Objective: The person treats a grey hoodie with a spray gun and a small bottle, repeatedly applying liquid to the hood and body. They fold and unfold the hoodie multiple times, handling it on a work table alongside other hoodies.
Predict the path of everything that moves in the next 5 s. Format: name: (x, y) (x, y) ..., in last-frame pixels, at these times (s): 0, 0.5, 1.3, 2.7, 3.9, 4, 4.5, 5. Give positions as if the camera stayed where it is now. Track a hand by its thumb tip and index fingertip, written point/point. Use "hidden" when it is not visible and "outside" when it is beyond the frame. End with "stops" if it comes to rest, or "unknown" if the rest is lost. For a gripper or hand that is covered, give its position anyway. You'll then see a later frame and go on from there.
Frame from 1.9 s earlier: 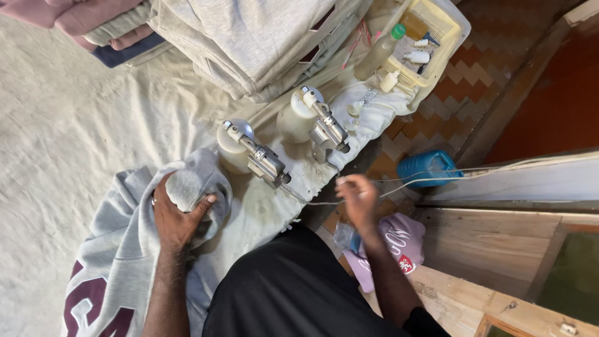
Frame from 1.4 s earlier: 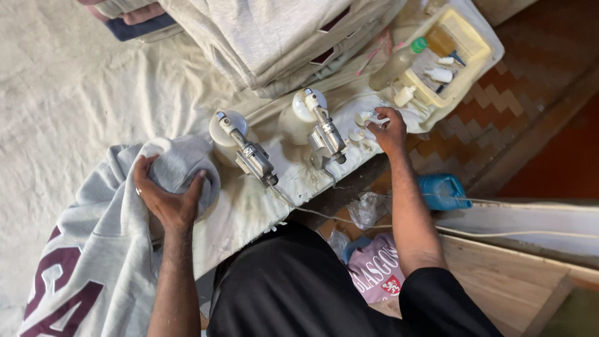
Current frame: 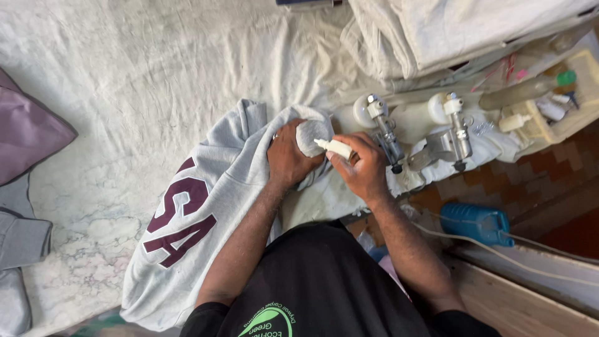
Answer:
grey hoodie with maroon USA letters: (213, 197) (214, 195) (214, 194) (214, 195) (229, 178) (228, 178) (232, 177) (234, 176)
small white dropper bottle: (337, 148) (337, 139) (364, 135) (329, 138) (513, 178) (506, 160) (464, 129) (460, 131)
left hand: (324, 153)/(303, 122) (322, 153)/(301, 120) (328, 155)/(297, 110) (325, 151)/(297, 123) (309, 154)/(281, 124) (307, 154)/(279, 124) (300, 157)/(271, 127) (297, 157)/(268, 127)
right hand: (330, 153)/(335, 137) (329, 148)/(334, 133) (359, 143)/(360, 130) (324, 142)/(326, 129) (502, 185)/(518, 177) (492, 164)/(507, 156) (455, 133)/(465, 126) (454, 141)/(462, 131)

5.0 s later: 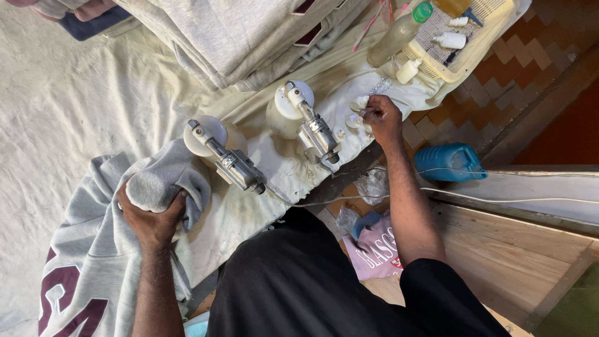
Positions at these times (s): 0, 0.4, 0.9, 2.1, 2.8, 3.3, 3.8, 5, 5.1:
grey hoodie with maroon USA letters: (103, 248) (102, 245) (100, 271) (91, 281) (84, 282) (86, 281) (86, 280) (91, 279) (91, 280)
small cream dropper bottle: (408, 71) (408, 71) (416, 97) (187, 184) (190, 174) (178, 176) (176, 180) (167, 172) (168, 174)
left hand: (182, 196)/(134, 178) (184, 195)/(135, 179) (187, 193)/(141, 175) (197, 191)/(158, 160) (193, 193)/(156, 165) stops
right hand: (363, 113)/(368, 99) (399, 94)/(407, 85) (408, 98)/(422, 89) (182, 195)/(178, 175) (186, 182)/(182, 165) (176, 186)/(172, 168) (175, 187)/(169, 168) (170, 181)/(165, 162) (169, 182)/(165, 164)

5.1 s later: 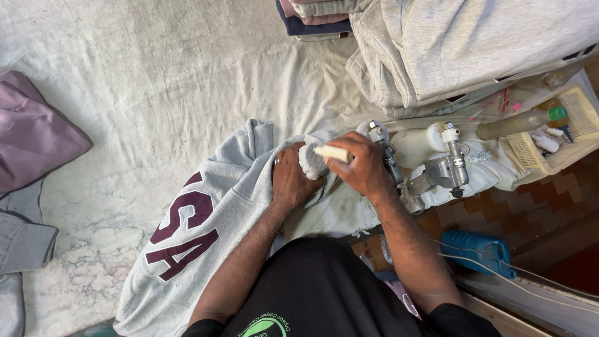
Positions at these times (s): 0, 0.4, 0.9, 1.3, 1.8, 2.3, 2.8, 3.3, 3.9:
grey hoodie with maroon USA letters: (211, 215) (211, 215) (224, 207) (226, 211) (228, 211) (218, 218) (213, 217) (211, 217) (209, 223)
small cream dropper bottle: (334, 154) (383, 169) (529, 212) (482, 172) (478, 168) stops
metal spray gun with white tank: (382, 148) (382, 148) (382, 148) (382, 148) (382, 148) (380, 161) (399, 231) (393, 251) (398, 236)
left hand: (323, 178)/(301, 144) (324, 178)/(301, 144) (317, 179)/(295, 145) (314, 180)/(286, 147) (318, 179)/(287, 145) (318, 170)/(293, 140) (328, 171)/(299, 140) (328, 175)/(296, 143) (324, 175)/(297, 147)
right hand: (327, 160)/(329, 145) (388, 172)/(381, 157) (519, 213)/(533, 205) (471, 169)/(481, 164) (463, 186)/(485, 177) (367, 196)/(379, 179) (385, 251)/(392, 232) (380, 277)/(391, 267) (386, 261)/(395, 243)

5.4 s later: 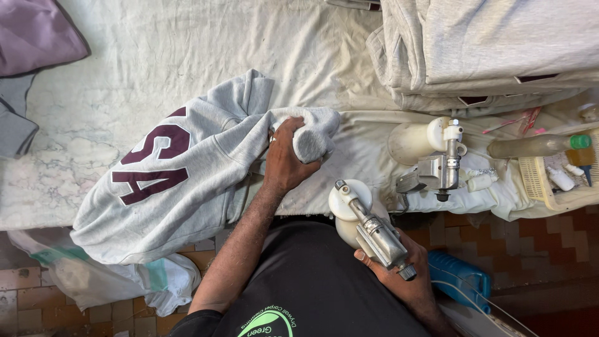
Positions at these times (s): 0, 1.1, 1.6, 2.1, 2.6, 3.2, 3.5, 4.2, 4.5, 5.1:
grey hoodie with maroon USA letters: (192, 164) (191, 166) (192, 167) (195, 167) (192, 166) (191, 162) (189, 161) (173, 158) (202, 163) (194, 186)
metal spray gun with white tank: (367, 227) (364, 229) (362, 229) (359, 223) (370, 219) (374, 153) stops
left hand: (318, 162)/(301, 122) (322, 162)/(302, 125) (319, 157)/(298, 121) (314, 140)/(288, 105) (316, 147)/(278, 97) (290, 131)/(282, 108) (271, 128)/(270, 109) (257, 127)/(274, 114) (302, 124)/(294, 130) (304, 110)/(287, 112)
right hand: (356, 258)/(375, 234) (352, 259)/(372, 235) (351, 259)/(371, 233) (349, 250)/(366, 227) (356, 241)/(370, 228) (356, 174)/(363, 165) (344, 235)/(359, 210) (247, 172)/(256, 136) (232, 193)/(256, 147) (265, 226)/(268, 190)

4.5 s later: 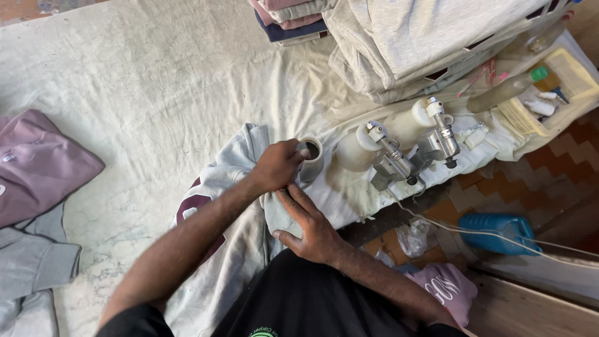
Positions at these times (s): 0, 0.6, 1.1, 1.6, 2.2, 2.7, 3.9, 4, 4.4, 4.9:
grey hoodie with maroon USA letters: (239, 220) (240, 243) (240, 243) (240, 243) (215, 237) (215, 224) (168, 217) (171, 221) (194, 208) (169, 241)
left hand: (308, 153)/(302, 160) (302, 141)/(289, 148) (313, 147)/(291, 142) (296, 143)/(288, 154) (259, 244)/(239, 233) (114, 273)/(125, 253) outside (71, 195)/(27, 181) (116, 175)/(101, 164) (197, 198)/(207, 172)
right hand: (274, 235)/(279, 188) (312, 253)/(301, 221) (330, 254)/(314, 227) (323, 252)/(311, 223) (291, 189)/(286, 172) (271, 147)/(251, 140) (221, 88)/(216, 77) (244, 154)/(243, 147) (287, 257)/(288, 250) (194, 212)/(196, 159)

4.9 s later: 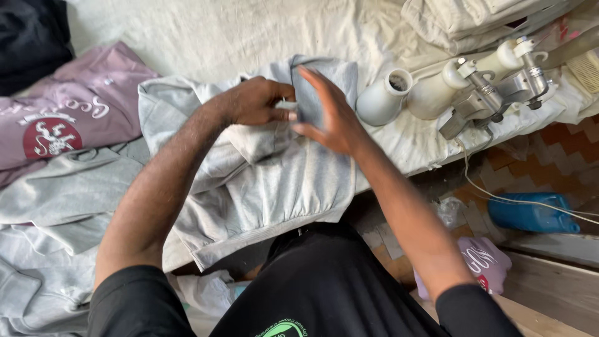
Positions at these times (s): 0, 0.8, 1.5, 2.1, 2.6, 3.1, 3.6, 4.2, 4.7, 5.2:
grey hoodie with maroon USA letters: (262, 164) (260, 151) (264, 158) (265, 188) (260, 144) (259, 146) (252, 153) (290, 189) outside hidden
left hand: (295, 121)/(299, 101) (250, 124)/(237, 109) (199, 235)/(183, 242) (197, 271)/(164, 275) (183, 165)/(167, 151) (218, 143)/(189, 125) (165, 197)/(142, 207) (181, 161)/(171, 171) outside (462, 37)/(448, 41)
right hand: (295, 132)/(304, 77) (272, 144)/(270, 108) (359, 190)/(361, 186) (382, 194)/(385, 173) (319, 118)/(331, 91) (285, 118)/(300, 85) (340, 167)/(334, 168) (351, 162)/(335, 149) outside unknown

